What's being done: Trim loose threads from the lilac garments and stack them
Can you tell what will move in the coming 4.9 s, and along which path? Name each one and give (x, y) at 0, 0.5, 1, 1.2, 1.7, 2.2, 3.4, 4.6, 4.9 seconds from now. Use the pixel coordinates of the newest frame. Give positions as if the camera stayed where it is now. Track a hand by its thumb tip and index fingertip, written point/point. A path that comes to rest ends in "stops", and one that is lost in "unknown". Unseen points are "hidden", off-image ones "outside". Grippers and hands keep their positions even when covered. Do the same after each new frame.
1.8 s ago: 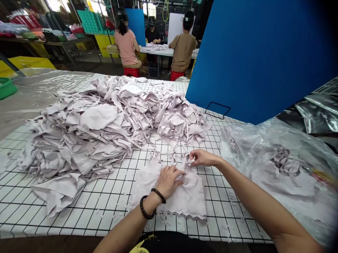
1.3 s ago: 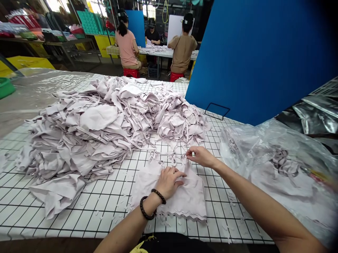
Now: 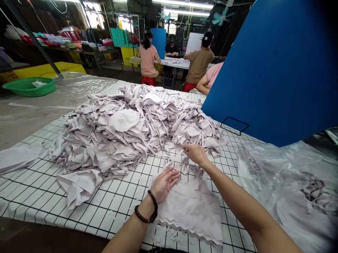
left hand: (172, 171)/(173, 169) (166, 163)/(178, 168) (167, 158)/(174, 157) (167, 156)/(174, 155) (176, 169)/(176, 168) (175, 187)/(170, 184) (173, 187)/(171, 185) (172, 196)/(169, 177) (177, 187)/(175, 171)
right hand: (184, 150)/(183, 149) (179, 173)/(167, 167) (191, 176)/(186, 174) (177, 182)/(175, 183) (179, 179)/(182, 181) (175, 180)/(177, 182) (178, 182)/(180, 187) (188, 202)/(185, 184) (186, 147)/(187, 141)

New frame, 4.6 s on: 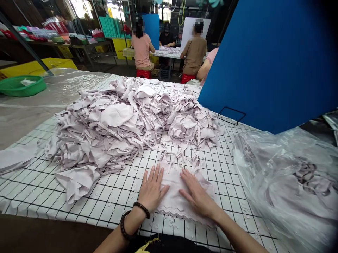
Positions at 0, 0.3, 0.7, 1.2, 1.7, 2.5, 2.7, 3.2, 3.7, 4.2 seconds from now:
lilac camisole with scalloped hem: hidden (186, 131) (187, 133) (190, 150) (194, 165) (203, 164) (203, 169) (205, 171) (207, 171) (197, 146)
left hand: (169, 187)/(165, 169) (172, 178)/(170, 163) (171, 144)/(173, 145) (180, 143)/(182, 143) (191, 170)/(184, 162) (202, 178)/(203, 171) (202, 179)/(202, 176) (205, 166)/(197, 158) (206, 164)/(201, 155) (201, 122)/(203, 122)
right hand: (183, 191)/(180, 174) (180, 139)/(182, 133) (200, 133)/(199, 138) (209, 141)/(207, 143) (219, 159)/(217, 160) (216, 147)/(215, 149) (213, 154)/(213, 151) (201, 161)/(199, 160) (208, 157)/(204, 154) (207, 146)/(203, 144)

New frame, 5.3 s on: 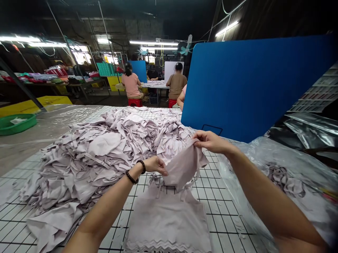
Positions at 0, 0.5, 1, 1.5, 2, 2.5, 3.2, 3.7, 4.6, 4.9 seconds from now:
lilac camisole with scalloped hem: (183, 165) (193, 159) (189, 149) (185, 149) (181, 146) (176, 138) (172, 211) (172, 220) (170, 218) (173, 217)
left hand: (167, 175)/(165, 173) (190, 175)/(187, 171) (187, 165)/(184, 163) (161, 148)/(160, 147) (162, 135)/(162, 135) (157, 128)/(154, 125) (136, 222)/(144, 218) (141, 241)/(144, 235) (194, 210)/(196, 203) (175, 184)/(190, 193)
right hand: (194, 144)/(192, 144) (199, 136)/(198, 133) (197, 126)/(198, 123) (213, 135)/(211, 132) (209, 137)/(208, 132) (201, 128)/(203, 127) (213, 234)/(202, 230) (212, 230)/(203, 227) (188, 157)/(186, 158) (185, 185)/(181, 186)

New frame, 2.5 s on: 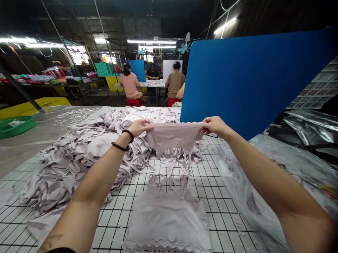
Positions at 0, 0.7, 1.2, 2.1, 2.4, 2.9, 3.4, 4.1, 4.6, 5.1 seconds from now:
lilac camisole with scalloped hem: (175, 137) (172, 210) (172, 218) (170, 217) (173, 216) (173, 216) (174, 218) (172, 219) stops
left hand: (156, 127)/(153, 124) (136, 222)/(144, 218) (141, 240)/(144, 234) (194, 209)/(196, 202) (175, 183)/(189, 192) (183, 190)/(191, 192) (187, 204)/(183, 197) (185, 203)/(182, 202) stops
right hand: (199, 127)/(201, 126) (212, 232)/(202, 229) (212, 229)/(203, 225) (187, 156)/(185, 157) (184, 184)/(181, 185) (194, 185)/(192, 181) (188, 193)/(192, 195) (184, 199)/(187, 201) (184, 200)/(188, 204) (189, 203)/(193, 202)

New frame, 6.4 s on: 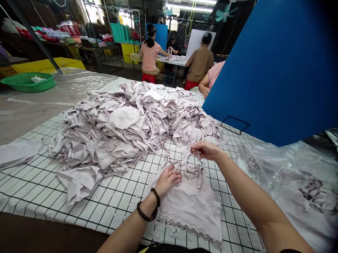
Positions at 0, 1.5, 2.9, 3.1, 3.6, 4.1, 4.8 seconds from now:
lilac camisole with scalloped hem: (186, 204) (184, 202) (183, 200) (176, 199) (178, 197) (182, 203) (182, 203)
left hand: (177, 174)/(174, 167) (174, 183)/(171, 178) (173, 182)/(170, 178) (157, 182)/(153, 179) (150, 201)/(145, 206) (162, 204)/(163, 186) (138, 142)/(136, 130)
right hand: (191, 147)/(194, 151) (179, 178)/(179, 180) (176, 176)/(178, 175) (190, 190)/(187, 185) (202, 224)/(197, 222) (191, 193)/(188, 194) (187, 135)/(186, 139)

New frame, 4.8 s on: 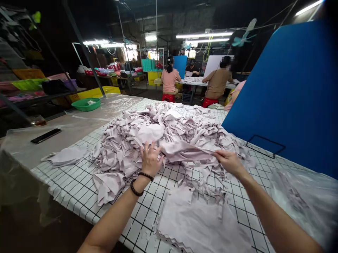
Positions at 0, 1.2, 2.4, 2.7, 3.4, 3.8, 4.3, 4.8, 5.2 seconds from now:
lilac camisole with scalloped hem: (187, 151) (210, 180) (211, 181) (213, 173) (224, 145) (227, 138) (220, 147) (209, 195) (212, 216)
left hand: (161, 156)/(160, 145) (225, 221)/(220, 214) (203, 171)/(196, 168) (218, 157)/(211, 158) (230, 104)/(227, 110) (213, 116)/(206, 112) (194, 136)/(194, 127) (179, 172)/(185, 165) (172, 203)/(181, 203)
right hand: (208, 154)/(207, 159) (233, 176)/(228, 173) (216, 173)/(202, 165) (219, 168)/(206, 160) (241, 178)/(240, 179) (270, 148)/(269, 150) (262, 142)/(261, 134) (244, 216)/(248, 217) outside

